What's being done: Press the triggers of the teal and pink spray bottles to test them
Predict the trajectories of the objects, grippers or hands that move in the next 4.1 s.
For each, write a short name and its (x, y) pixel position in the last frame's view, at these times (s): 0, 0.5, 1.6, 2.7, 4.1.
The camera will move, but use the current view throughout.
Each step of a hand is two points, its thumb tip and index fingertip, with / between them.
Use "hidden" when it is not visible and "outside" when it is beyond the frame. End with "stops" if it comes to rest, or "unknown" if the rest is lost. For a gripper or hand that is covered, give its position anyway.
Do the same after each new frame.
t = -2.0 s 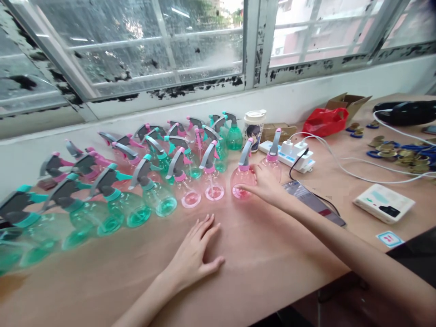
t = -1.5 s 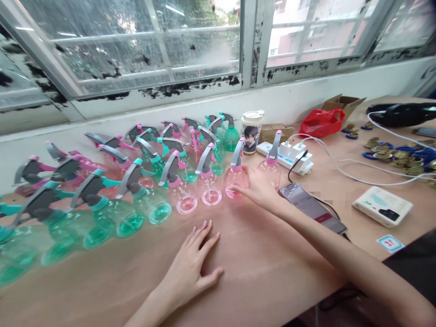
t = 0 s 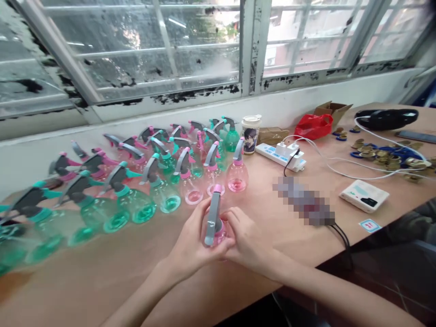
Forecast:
pink spray bottle with grey trigger head: (215, 224) (171, 248) (174, 234) stops
left hand: (228, 239)/(216, 199) (173, 231)/(177, 219) (179, 225)/(188, 209) (179, 221)/(187, 211) (180, 220)/(187, 203)
right hand: (213, 245)/(218, 225) (182, 288)/(180, 231) (205, 234)/(199, 220) stops

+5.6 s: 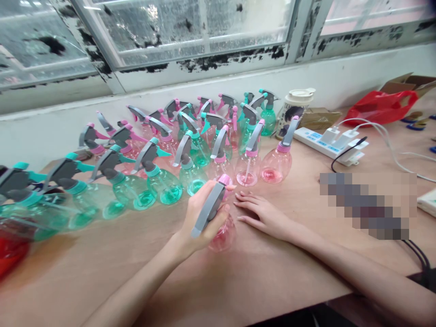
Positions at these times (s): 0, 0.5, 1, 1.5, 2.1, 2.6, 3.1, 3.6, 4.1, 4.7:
pink spray bottle with grey trigger head: (219, 222) (219, 221) (219, 221) (217, 223) (217, 219) (248, 210) (292, 171) (295, 155) (297, 154) (304, 154)
left hand: (228, 206)/(234, 194) (229, 202)/(234, 190) (228, 204)/(235, 190) (228, 204)/(229, 207) (231, 202)/(234, 189) (282, 216)/(274, 182) (251, 223)/(254, 209) (250, 224)/(253, 212) stops
right hand: (240, 219)/(233, 205) (240, 219)/(233, 205) (240, 219)/(233, 205) (240, 219)/(232, 204) (236, 255)/(229, 204) (258, 243)/(258, 209) (309, 181)/(312, 164) (304, 160)/(306, 144) (305, 159)/(309, 139) (273, 163)/(283, 144)

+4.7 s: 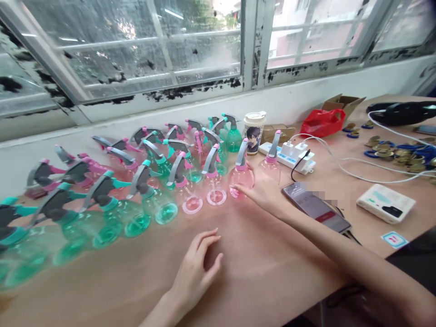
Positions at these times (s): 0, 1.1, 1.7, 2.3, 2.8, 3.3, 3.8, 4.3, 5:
teal spray bottle with grey trigger head: hidden outside outside outside outside outside outside outside (164, 275)
left hand: (216, 253)/(220, 240) (191, 220)/(173, 201) (180, 246)/(179, 224) outside outside outside outside (156, 326)/(155, 256) (172, 251)/(179, 235)
right hand: (236, 183)/(244, 164) (241, 213)/(252, 189) (220, 240)/(224, 220) (133, 290)/(138, 280) outside outside outside outside/(127, 297) (206, 276)/(196, 235)

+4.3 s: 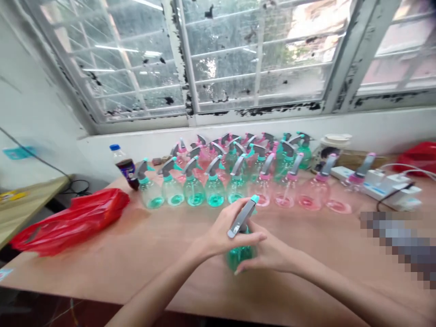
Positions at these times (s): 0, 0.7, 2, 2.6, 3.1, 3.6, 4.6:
teal spray bottle with grey trigger head: (240, 243) (255, 223) stops
left hand: (265, 239)/(258, 204) (264, 209)/(268, 201) (263, 209)/(267, 206) (263, 208)/(263, 207) (263, 209)/(261, 209) (264, 207)/(264, 206) (265, 207)/(265, 205)
right hand: (238, 275)/(228, 226) (272, 249)/(262, 217) (268, 233)/(259, 217) stops

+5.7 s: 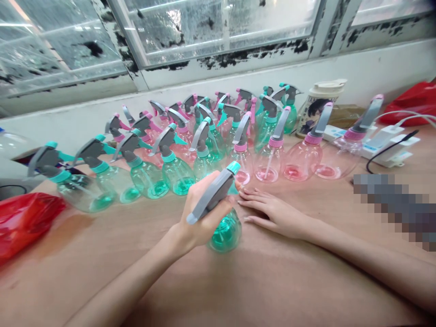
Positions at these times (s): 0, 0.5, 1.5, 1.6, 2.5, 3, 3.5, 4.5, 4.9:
teal spray bottle with grey trigger head: (222, 219) (222, 219) (222, 220) (221, 220) (217, 230) (60, 259) (21, 208) (46, 198) (46, 198)
teal spray bottle with grey trigger head: (80, 187) (80, 187) (80, 187) (80, 187) (80, 187) (80, 187) (80, 187) (80, 187) (82, 202)
left hand: (234, 197)/(230, 201) (237, 195)/(244, 184) (241, 190)/(235, 198) (240, 191)/(235, 194) (228, 229)/(224, 210) (51, 251)/(63, 238) (3, 199)/(7, 195) (24, 215)/(32, 210) (79, 195)/(70, 196)
right hand: (247, 222)/(237, 202) (248, 222)/(236, 202) (247, 222)/(237, 203) (247, 221)/(237, 203) (244, 219)/(236, 205) (150, 236)/(154, 228) (125, 267)/(132, 263) (73, 234)/(74, 221) (76, 221)/(79, 201)

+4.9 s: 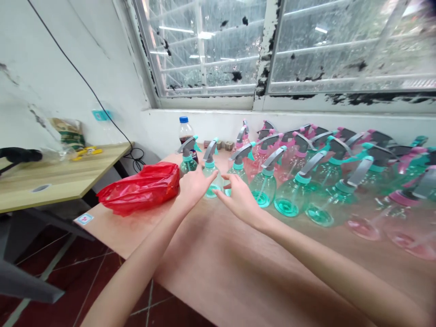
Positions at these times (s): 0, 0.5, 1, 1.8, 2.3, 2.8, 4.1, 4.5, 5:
teal spray bottle with grey trigger head: (212, 176) (240, 226) (407, 320) (425, 272) (421, 269) (426, 268) (425, 271) (422, 269) (415, 267)
left hand: (217, 171)/(202, 169) (250, 238)/(227, 228) outside/(434, 258) outside (435, 257)/(432, 250) outside/(435, 246) outside/(435, 250) outside (428, 252)/(424, 248)
right hand: (215, 190)/(217, 176) (235, 251)/(234, 216) outside/(357, 267) (389, 279)/(365, 248) (391, 279)/(366, 249) (395, 280)/(368, 249) stops

